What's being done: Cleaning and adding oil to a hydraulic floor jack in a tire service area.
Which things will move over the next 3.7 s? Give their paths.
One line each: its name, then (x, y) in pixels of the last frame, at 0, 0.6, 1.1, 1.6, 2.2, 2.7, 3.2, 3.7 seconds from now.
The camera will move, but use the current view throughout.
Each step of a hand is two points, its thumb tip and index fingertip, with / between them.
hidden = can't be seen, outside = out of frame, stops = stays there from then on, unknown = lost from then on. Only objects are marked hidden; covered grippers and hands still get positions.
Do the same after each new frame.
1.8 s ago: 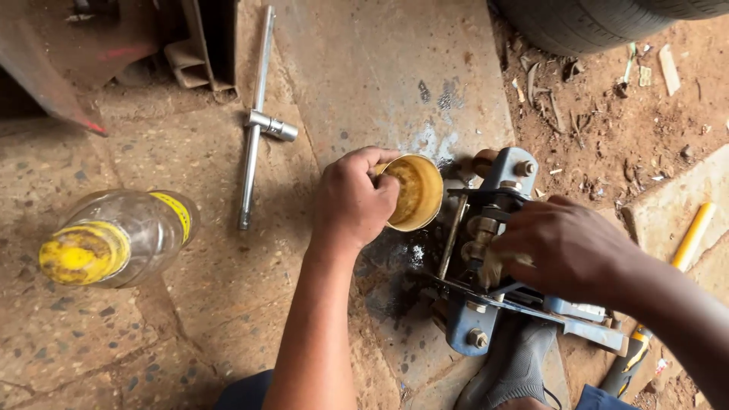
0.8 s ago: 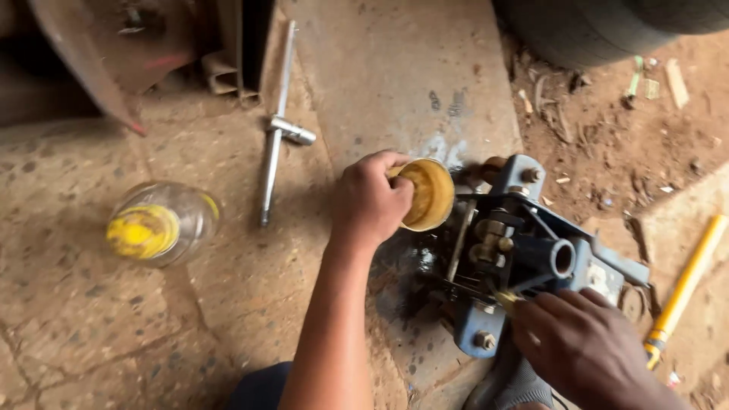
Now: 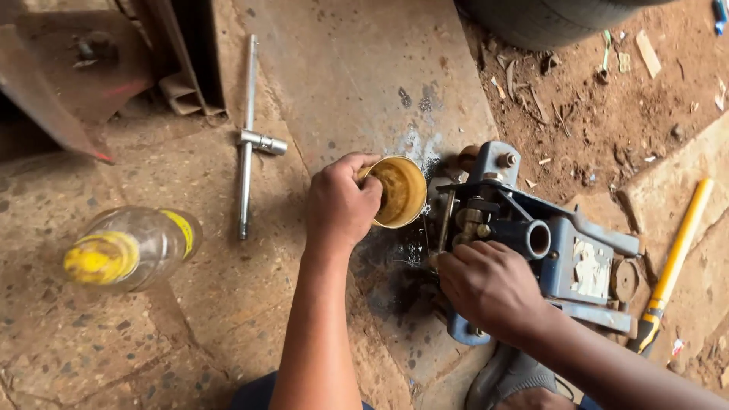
yellowish plastic cup: (395, 191) (406, 190) (400, 172) (404, 180) (427, 182) (468, 186) stops
small worn paintbrush: (434, 261) (439, 262) (604, 234) (572, 218) (590, 274) (564, 408) (558, 393) (558, 393)
blue hydraulic floor jack: (541, 251) (541, 251) (541, 251) (541, 251) (541, 251) (541, 251) (541, 251) (691, 317)
left hand: (372, 176)/(377, 157) (381, 173)/(380, 158) (376, 151)/(364, 147) (387, 152)/(376, 151) (408, 169)/(393, 157) (488, 320)/(457, 300) (487, 346)/(492, 324) (461, 342)/(468, 320)
right hand: (447, 278)/(453, 276) (441, 281)/(443, 271) (600, 247)/(599, 243) (584, 225)/(584, 210) (587, 274)/(579, 264) (558, 405)/(546, 389) (568, 404)/(546, 368) (662, 385)/(655, 344)

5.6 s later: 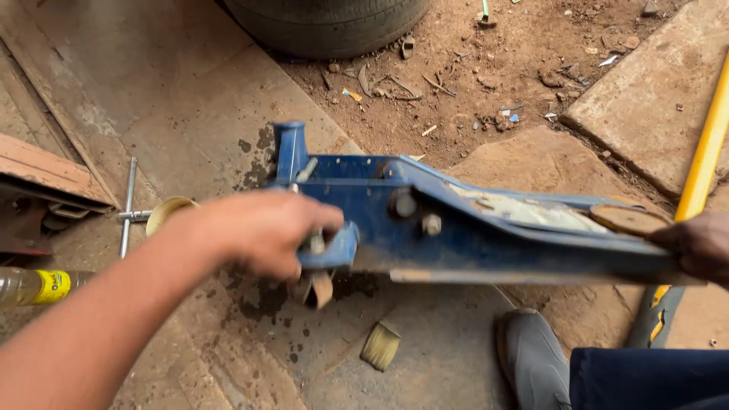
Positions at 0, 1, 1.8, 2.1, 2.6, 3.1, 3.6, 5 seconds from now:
blue hydraulic floor jack: (461, 222) (462, 177) (460, 175) (461, 178) (452, 162) (467, 186) (481, 181) (496, 207)
left hand: (296, 271)/(318, 258) (336, 153)/(319, 106) (335, 157)/(319, 107) (337, 149)/(320, 100) (305, 77)/(306, 82) (312, 111)/(312, 112) (330, 91)/(331, 104) (343, 84)/(348, 103)

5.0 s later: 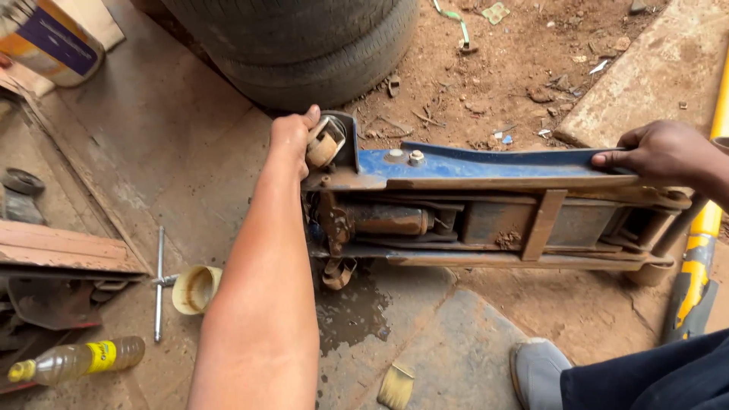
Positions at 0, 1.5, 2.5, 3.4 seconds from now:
blue hydraulic floor jack: (490, 207) (485, 224) (480, 229) (468, 219)
left hand: (315, 106)/(324, 123) (322, 140)/(332, 147) (324, 137)/(331, 147) (346, 143)/(318, 128)
right hand: (593, 164)/(624, 170) (569, 150)/(584, 154) (562, 138)/(574, 142) (509, 181)/(526, 171)

